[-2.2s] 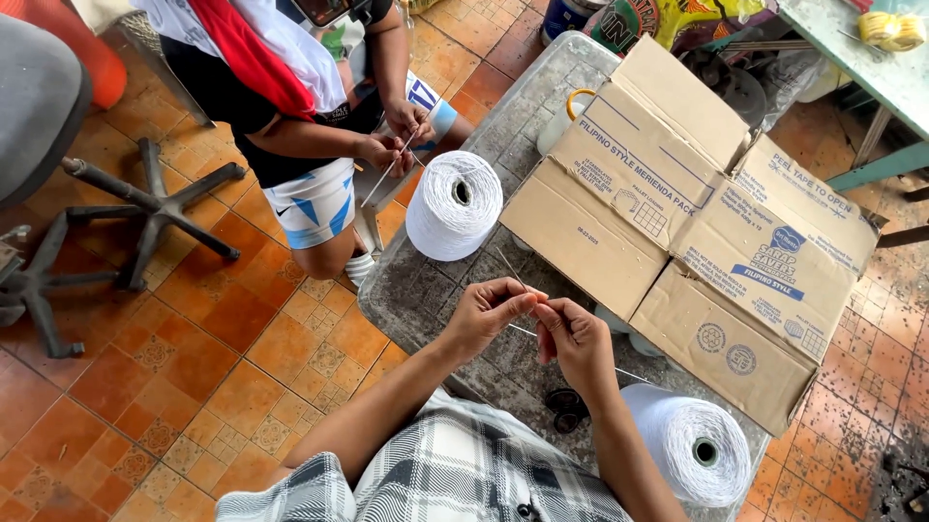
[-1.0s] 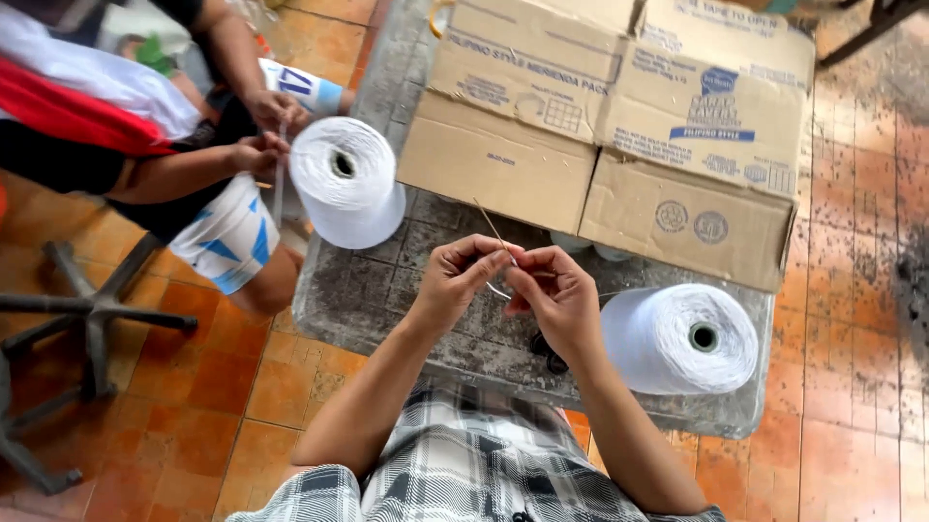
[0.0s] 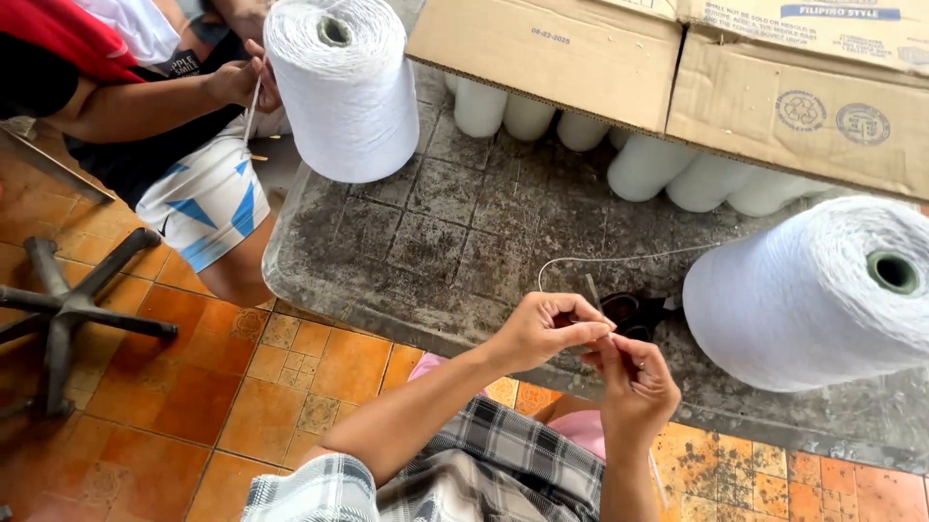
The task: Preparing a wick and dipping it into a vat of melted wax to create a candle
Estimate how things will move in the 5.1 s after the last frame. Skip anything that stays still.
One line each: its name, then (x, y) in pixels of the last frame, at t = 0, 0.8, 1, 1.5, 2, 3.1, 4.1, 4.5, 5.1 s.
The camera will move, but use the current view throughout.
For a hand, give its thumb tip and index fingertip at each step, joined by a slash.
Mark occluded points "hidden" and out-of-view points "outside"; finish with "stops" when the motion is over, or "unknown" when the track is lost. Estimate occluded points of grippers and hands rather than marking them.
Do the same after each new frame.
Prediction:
thin stick wrapped in white thread (wick): (624, 370) (676, 403) (660, 427) (678, 401) (683, 403) (681, 412) (685, 423) (688, 422) (694, 426)
strand of white thread: (559, 261) (578, 265) (595, 263) (612, 262) (618, 263) (618, 265) (631, 266) (640, 266) (643, 266)
left hand: (601, 331)/(608, 330) (691, 342)/(696, 339) (692, 335)/(700, 331) (701, 329)/(707, 328) (701, 316)/(712, 320) (691, 334)/(693, 333) (701, 342)/(706, 341) (694, 336)/(707, 324) (693, 339)/(708, 333)
right hand: (601, 344)/(606, 345) (695, 353)/(682, 360) (692, 352)/(672, 353) (693, 349)/(670, 350) (689, 353)/(673, 350) (694, 362)/(667, 369) (688, 368)/(663, 376) (692, 371)/(667, 381) (694, 375)/(669, 388)

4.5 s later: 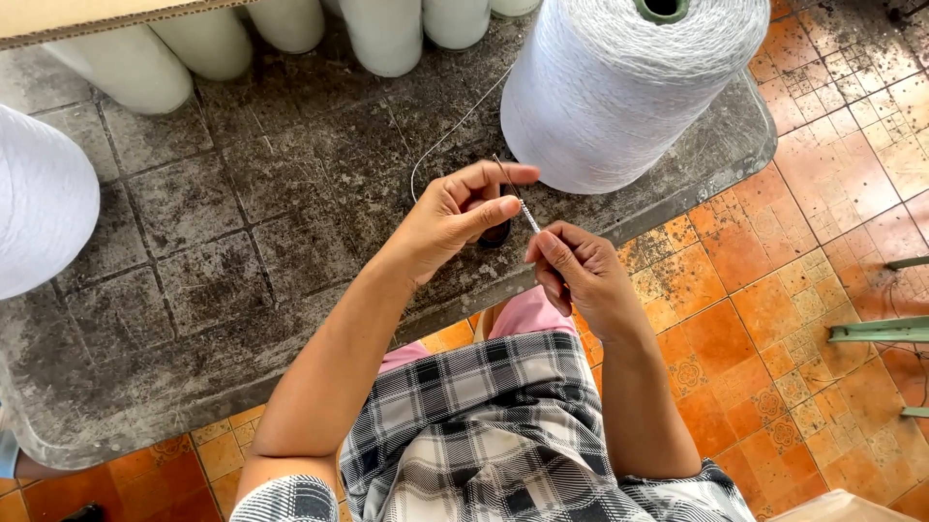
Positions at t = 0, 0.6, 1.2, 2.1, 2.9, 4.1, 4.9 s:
thin stick wrapped in white thread (wick): (566, 289) (572, 290) (576, 291) (572, 292) (564, 296) (572, 303) (578, 306)
strand of white thread: (422, 161) (424, 159) (428, 155) (431, 153) (439, 147) (459, 138) (463, 136)
left hand: (520, 202)/(528, 176) (520, 206)/(532, 187) (516, 201)/(529, 183) (522, 199)/(529, 195) (533, 209)/(527, 201) (535, 209)/(538, 203) (532, 211)/(534, 207)
right hand: (543, 234)/(530, 258) (546, 237)/(535, 264) (549, 241)/(539, 267) (549, 229)/(538, 248) (512, 234)/(518, 233) (540, 224)/(525, 236) (531, 228)/(521, 245)

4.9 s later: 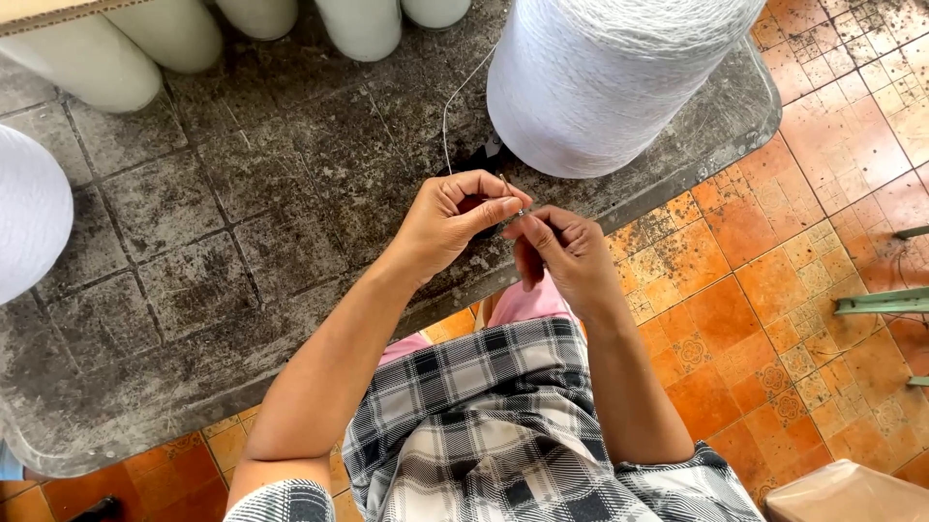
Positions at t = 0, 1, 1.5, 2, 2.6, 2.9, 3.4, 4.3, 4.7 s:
thin stick wrapped in white thread (wick): (572, 299) (579, 295) (580, 294) (592, 299) (617, 252) (623, 245) (618, 259) (656, 296) (598, 297)
strand of white thread: (444, 123) (466, 134) (464, 134) (478, 142) (476, 119) (477, 89) (478, 102) (484, 140) (470, 136)
left hand: (521, 201)/(523, 195) (517, 194)/(513, 192) (520, 205)/(511, 202) (521, 195)/(526, 188) (472, 150)/(475, 149) (478, 140)/(482, 141) (506, 162)/(508, 161) (554, 195)/(552, 187) (535, 194)/(547, 185)
right hand: (521, 218)/(511, 236) (519, 215)/(511, 219) (502, 226)/(515, 212) (531, 209)/(519, 227) (430, 305)/(430, 301) (418, 279)/(416, 275) (427, 280)/(423, 274) (542, 204)/(556, 193) (546, 204)/(529, 226)

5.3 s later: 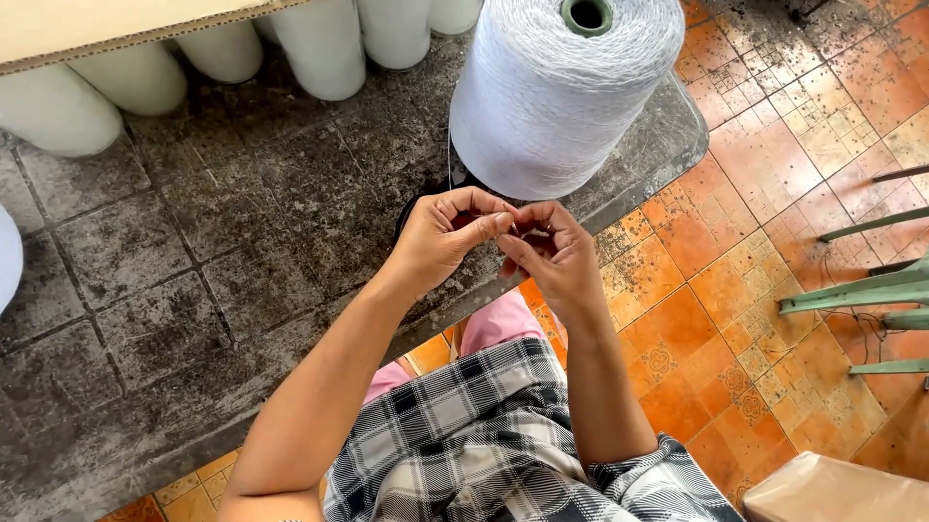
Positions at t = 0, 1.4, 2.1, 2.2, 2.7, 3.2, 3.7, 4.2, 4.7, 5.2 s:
thin stick wrapped in white thread (wick): (573, 312) (576, 309) (593, 301) (607, 291) (594, 256) (579, 273) (632, 290) (689, 293) (578, 268) (599, 268)
strand of white thread: (450, 167) (455, 174) (451, 178) (451, 180) (474, 216) (455, 217) (465, 226) (459, 212) (460, 203) (458, 198)
left hand: (517, 223)/(517, 214) (519, 226)/(507, 219) (514, 212)/(511, 222) (508, 215)/(517, 230) (518, 302)/(533, 318) (521, 294)/(537, 313) (534, 293)/(543, 307) (495, 264)/(497, 268) (514, 243)/(513, 250) (517, 248)/(512, 222)
right hand: (499, 239)/(513, 226) (502, 237)/(496, 244) (530, 224)/(532, 229) (538, 211)/(542, 221) (531, 248)/(536, 245) (523, 300)/(533, 308) (525, 253)/(535, 272) (516, 256)/(541, 271) (527, 238)/(533, 254) (514, 223)/(521, 213)

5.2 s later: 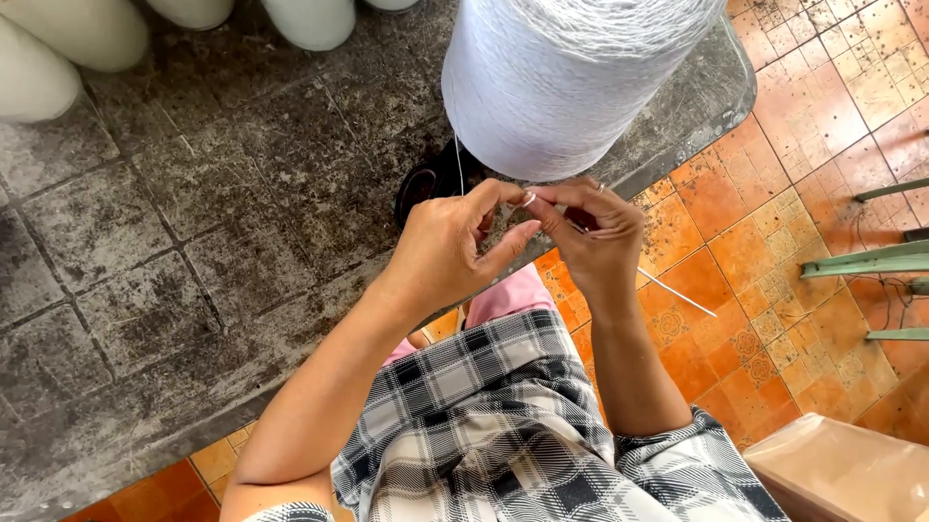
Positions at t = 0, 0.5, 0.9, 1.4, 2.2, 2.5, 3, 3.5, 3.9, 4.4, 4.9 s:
thin stick wrapped in white thread (wick): (621, 257) (638, 259) (571, 287) (567, 289) (629, 218) (607, 131) (771, 121) (707, 170) (563, 284) (529, 301) (547, 280)
black-handled scissors: (446, 171) (446, 171) (446, 171) (446, 171) (446, 171) (459, 177) (420, 176) (366, 163) (339, 175) stops
strand of white thread: (460, 174) (462, 171) (462, 178) (469, 171) (502, 175) (503, 192) (603, 200) (582, 219) (495, 260) hidden hidden
left hand: (528, 233)/(522, 204) (516, 208)/(510, 214) (537, 233)/(536, 238) (519, 213)/(533, 242) (463, 173)/(480, 165) (467, 194)/(445, 134) (410, 227)/(395, 161) (365, 210)/(345, 156) (496, 227)/(506, 177) (444, 211)/(467, 231) (496, 237)/(499, 252)
right hand: (526, 201)/(534, 190) (525, 222)/(534, 213) (556, 191)/(545, 182) (538, 206)/(527, 199) (564, 130)/(572, 139) (541, 38)/(553, 49) (719, 43)/(688, 51) (646, 87)/(650, 100) (524, 208)/(513, 198) (483, 192)/(473, 180) (492, 189)/(494, 183)

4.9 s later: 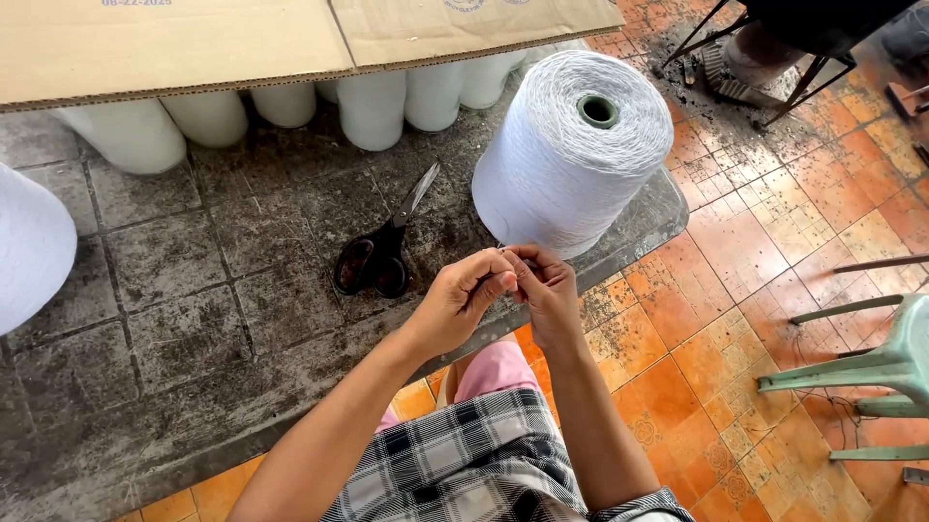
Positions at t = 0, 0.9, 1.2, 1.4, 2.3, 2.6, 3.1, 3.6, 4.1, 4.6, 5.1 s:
thin stick wrapped in white thread (wick): (544, 331) (601, 342) (614, 342) (612, 345) (586, 358) (584, 356) (583, 355) (585, 358) (585, 368) (577, 359) (581, 357)
black-handled scissors: (389, 235) (413, 234) (508, 383) (521, 385) (520, 330) (520, 327) (518, 326) (518, 326) (449, 289) (367, 238) (353, 256)
strand of white thread: hidden (489, 313) (497, 315) (495, 318) (488, 311) (487, 308) (486, 306) (488, 308) (503, 320) (503, 320) (483, 265)
left hand: (518, 274)/(518, 288) (389, 265)/(372, 206) (525, 425)/(520, 400) (534, 432)/(528, 394) (522, 378)/(527, 330) (522, 375)/(526, 325) (521, 377)/(531, 340) (528, 375)/(527, 332) (497, 343)/(471, 290) (377, 272)/(379, 255) (434, 252)/(423, 255)
right hand: (504, 256)/(504, 253) (563, 282)/(561, 275) (578, 279)/(581, 273) (574, 283)/(581, 280) (549, 295)/(550, 295) (549, 294)/(549, 294) (550, 292)/(551, 292) (551, 292)/(551, 292) (570, 284)/(569, 283) (542, 294)/(547, 287) (549, 293)/(551, 287)

